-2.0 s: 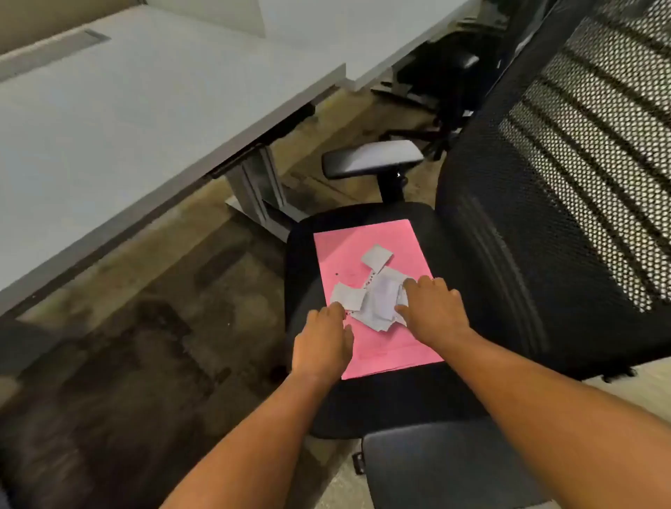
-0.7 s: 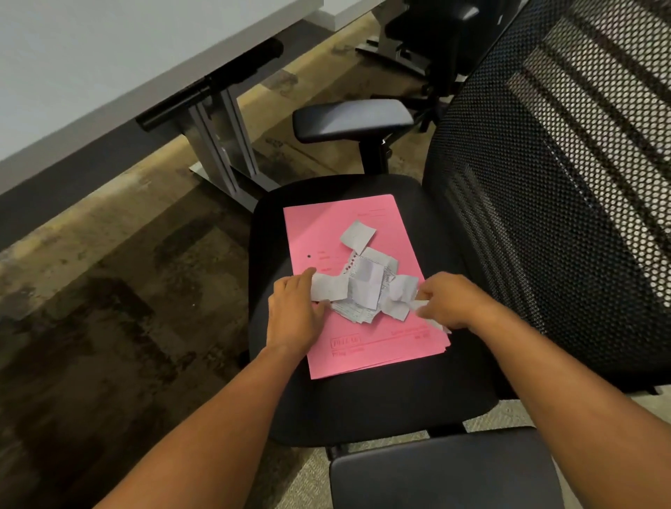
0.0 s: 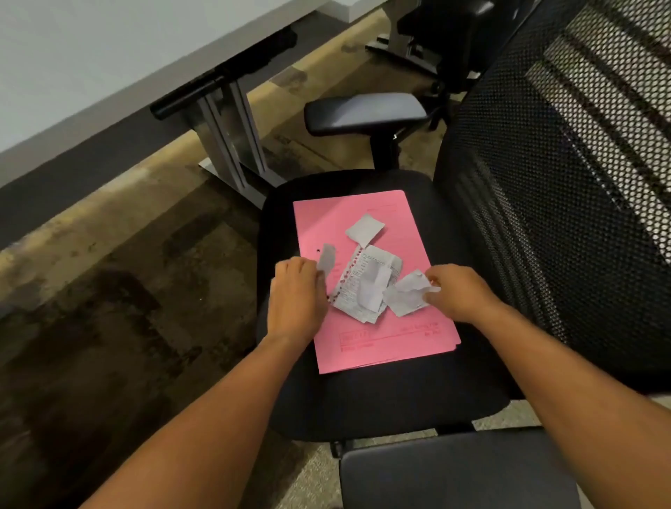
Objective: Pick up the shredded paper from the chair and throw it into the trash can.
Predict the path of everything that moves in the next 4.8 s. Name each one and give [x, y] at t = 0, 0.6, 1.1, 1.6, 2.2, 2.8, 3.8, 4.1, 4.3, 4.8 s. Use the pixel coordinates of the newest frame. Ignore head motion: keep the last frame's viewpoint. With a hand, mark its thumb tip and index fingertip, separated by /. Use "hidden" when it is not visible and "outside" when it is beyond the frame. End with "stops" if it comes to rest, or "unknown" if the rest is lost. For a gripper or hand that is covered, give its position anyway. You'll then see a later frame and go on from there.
white paper scrap: [326, 259] [379, 282] [333, 280] [139, 375] outside outside hidden hidden hidden hidden
bunch of white paper scraps: [409, 293] [433, 312] [385, 284] [152, 362] outside outside hidden hidden hidden hidden
torn spiral notebook page: [365, 283] [365, 283] [365, 283] [365, 283] [365, 283] [365, 283] [365, 283] [365, 283] [363, 284] [369, 299]
left hand: [319, 270]/[316, 272] [365, 289]/[368, 287] [337, 286]/[328, 271] [130, 382]/[126, 380] outside outside [126, 393]/[122, 380] [272, 328]/[268, 313] [320, 303]/[316, 288] [363, 254]/[351, 231]
right hand: [423, 293]/[422, 279] [439, 314]/[453, 322] [393, 289]/[408, 300] [203, 349]/[219, 358] outside outside [166, 353]/[182, 337] [323, 285]/[334, 274] [361, 290]/[384, 275] [375, 303]/[393, 288]

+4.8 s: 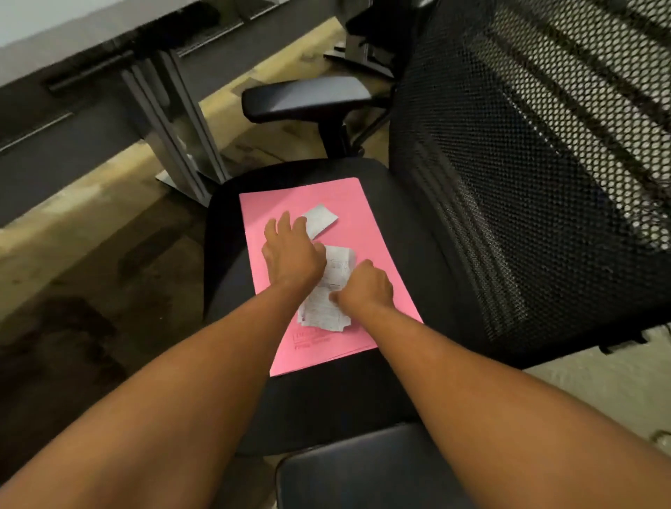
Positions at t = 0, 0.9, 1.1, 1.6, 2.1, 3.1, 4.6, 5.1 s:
torn spiral notebook page: [328, 291] [263, 257] [180, 288] outside outside hidden hidden hidden
small square paper scrap: [319, 220] [209, 255] [118, 313] outside outside hidden hidden hidden
small white paper scrap: hidden hidden [297, 304] hidden hidden hidden [329, 286] [319, 287]
left hand: [315, 242]/[302, 218] [194, 270]/[203, 272] [100, 336]/[115, 336] outside outside outside [310, 305]/[300, 286] [292, 289]/[284, 277]
right hand: [332, 293]/[352, 275] [284, 269]/[288, 267] [203, 298]/[212, 300] outside/[20, 490] outside outside [323, 298]/[350, 288] [316, 291]/[321, 287]

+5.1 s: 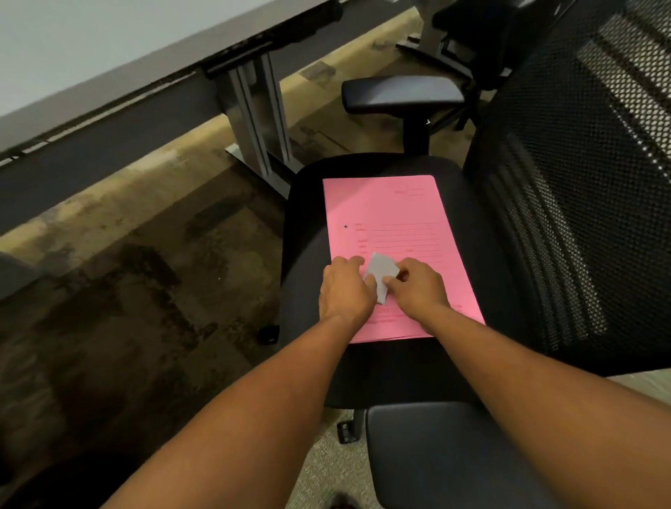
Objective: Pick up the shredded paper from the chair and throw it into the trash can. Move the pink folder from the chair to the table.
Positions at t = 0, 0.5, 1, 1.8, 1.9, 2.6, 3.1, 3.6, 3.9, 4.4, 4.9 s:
small white paper scrap: [381, 274] [278, 298] [113, 441] outside outside outside hidden hidden hidden hidden hidden
pink folder: [394, 255] [394, 255] [394, 255] [394, 255] [394, 255] [394, 255] [394, 255] [393, 256] [399, 262] [401, 210] outside
left hand: [369, 271]/[360, 259] [242, 309]/[245, 315] [4, 501]/[20, 503] outside outside [125, 385]/[138, 378] [310, 291]/[313, 290] [357, 285]/[327, 275] [343, 282]/[348, 288] [325, 242]/[338, 246] outside
right hand: [387, 276]/[391, 274] [263, 304]/[268, 297] [37, 481]/[56, 460] outside outside [193, 320]/[186, 323] [403, 253]/[399, 247] [456, 284]/[473, 276] [462, 280]/[464, 291] [479, 246]/[468, 246] outside

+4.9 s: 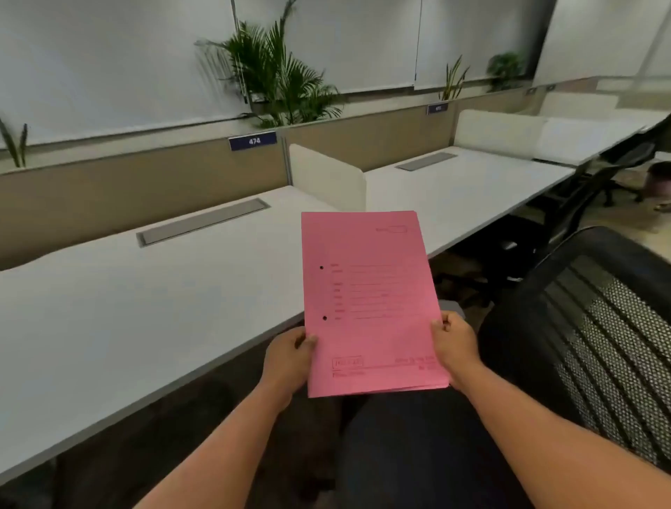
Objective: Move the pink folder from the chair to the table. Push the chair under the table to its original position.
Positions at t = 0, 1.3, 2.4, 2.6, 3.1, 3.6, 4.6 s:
pink folder: [369, 301] [49, 201] [66, 237] [72, 244] [92, 256] [92, 261] [93, 261]
left hand: [318, 332]/[326, 335] outside [6, 259]/[14, 269] [16, 265]/[23, 272] [44, 272]/[47, 280] [41, 280]/[42, 288] [83, 333]/[90, 339]
right hand: [435, 319]/[427, 322] [129, 203]/[132, 205] [120, 228]/[119, 229] [123, 234]/[123, 235] [135, 246]/[136, 247] [134, 247]/[142, 248] [129, 298]/[131, 305]

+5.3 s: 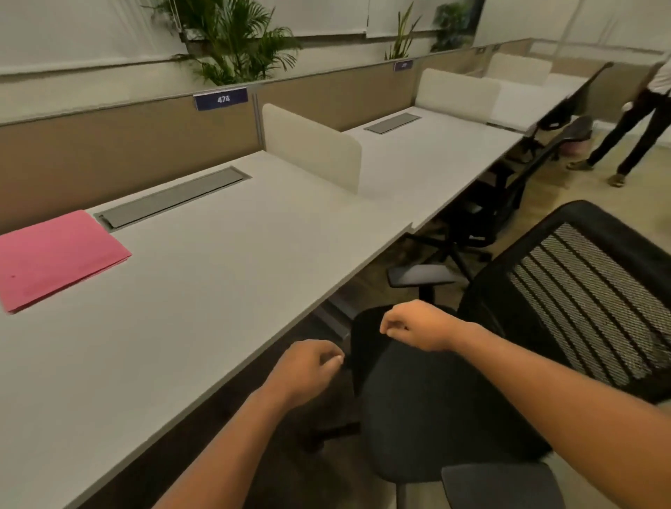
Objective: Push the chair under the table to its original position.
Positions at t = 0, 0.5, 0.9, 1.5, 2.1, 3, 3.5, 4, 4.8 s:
black mesh office chair: [498, 352] [498, 352] [498, 352] [507, 345] [481, 347] [384, 383] [323, 373] [297, 373] [293, 371]
left hand: [345, 356]/[350, 356] [561, 357]/[555, 358] outside outside unknown
right hand: [388, 333]/[381, 334] [604, 309]/[587, 311] outside outside/[650, 239] [623, 270]/[598, 235] [502, 283]/[483, 255] [429, 311]/[420, 300] [388, 317]/[375, 301] [387, 312]/[376, 299]

